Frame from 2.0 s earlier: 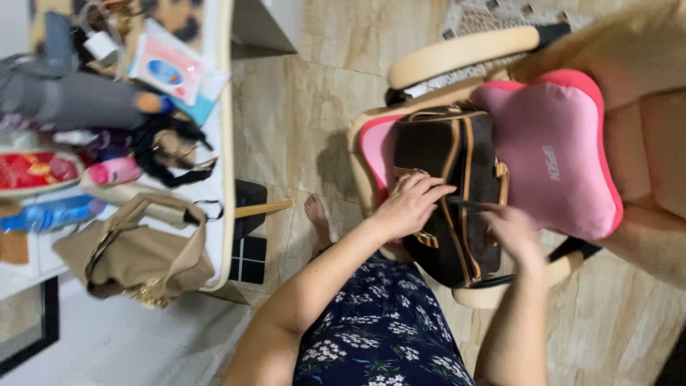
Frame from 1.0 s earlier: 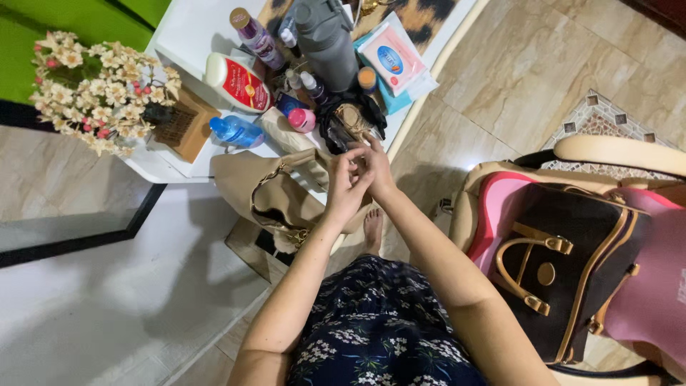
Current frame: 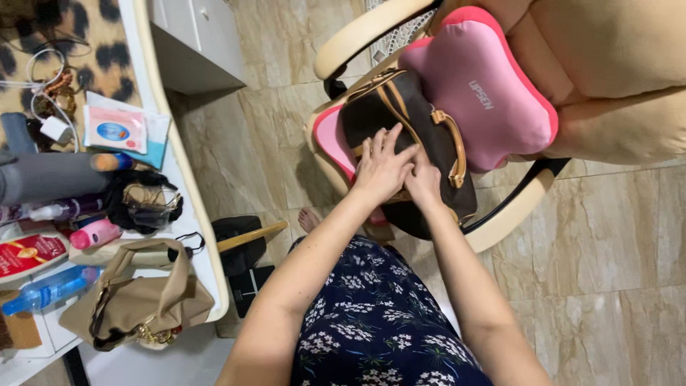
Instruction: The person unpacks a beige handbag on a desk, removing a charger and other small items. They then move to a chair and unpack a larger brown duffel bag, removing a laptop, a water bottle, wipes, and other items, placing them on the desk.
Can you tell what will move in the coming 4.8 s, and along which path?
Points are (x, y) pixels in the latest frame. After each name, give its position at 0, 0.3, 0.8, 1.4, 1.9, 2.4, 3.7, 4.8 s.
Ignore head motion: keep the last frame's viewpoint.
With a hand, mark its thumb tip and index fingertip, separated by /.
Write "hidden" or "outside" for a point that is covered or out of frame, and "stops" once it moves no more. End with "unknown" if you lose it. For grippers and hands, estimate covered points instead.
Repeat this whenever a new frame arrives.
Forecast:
brown duffel bag with tan trim: (409, 150) (411, 150) (411, 149) (410, 143) (410, 145) (410, 145) (299, 134) (392, 144)
small black webcam-like device: hidden hidden hidden hidden hidden (443, 139) (130, 75) (92, 80)
left hand: (409, 168)/(415, 148) (402, 153)/(399, 138) (390, 165)/(378, 161) (373, 160)/(365, 162) (372, 161)/(365, 162) (396, 162)/(396, 129) (119, 75)/(112, 81) (368, 133)/(370, 117)
right hand: (404, 164)/(409, 151) (413, 158)/(427, 146) (396, 164)/(410, 148) (380, 140)/(387, 134) (370, 151)/(386, 135) (451, 141)/(449, 140) (208, 107)/(205, 95) (420, 159)/(411, 144)

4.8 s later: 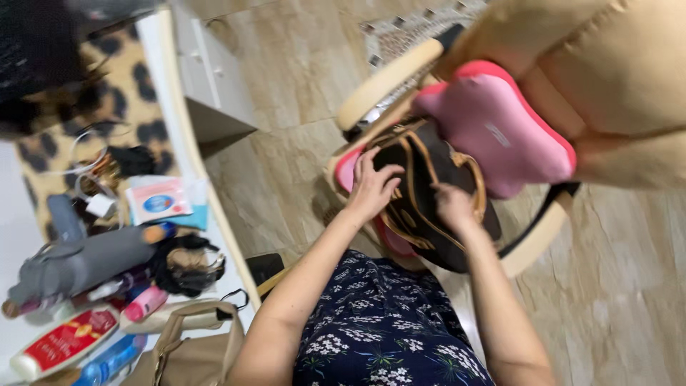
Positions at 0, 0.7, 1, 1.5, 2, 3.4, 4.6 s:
brown duffel bag with tan trim: (427, 195) (446, 179) (443, 176) (456, 187) (436, 201) (407, 194) (442, 176)
white computer mouse: hidden hidden hidden (447, 174) (337, 147) (170, 150) (170, 150)
left hand: (398, 182)/(399, 168) (399, 194)/(409, 160) (396, 195)/(407, 161) (426, 186)/(420, 161) (340, 151)/(334, 141) (286, 146)/(271, 122) (401, 184)/(416, 148)
right hand: (444, 196)/(434, 182) (401, 177)/(406, 171) (389, 157)/(395, 145) (450, 185)/(457, 182) (370, 195)/(363, 168) (409, 139)/(409, 127) (410, 144)/(420, 128)

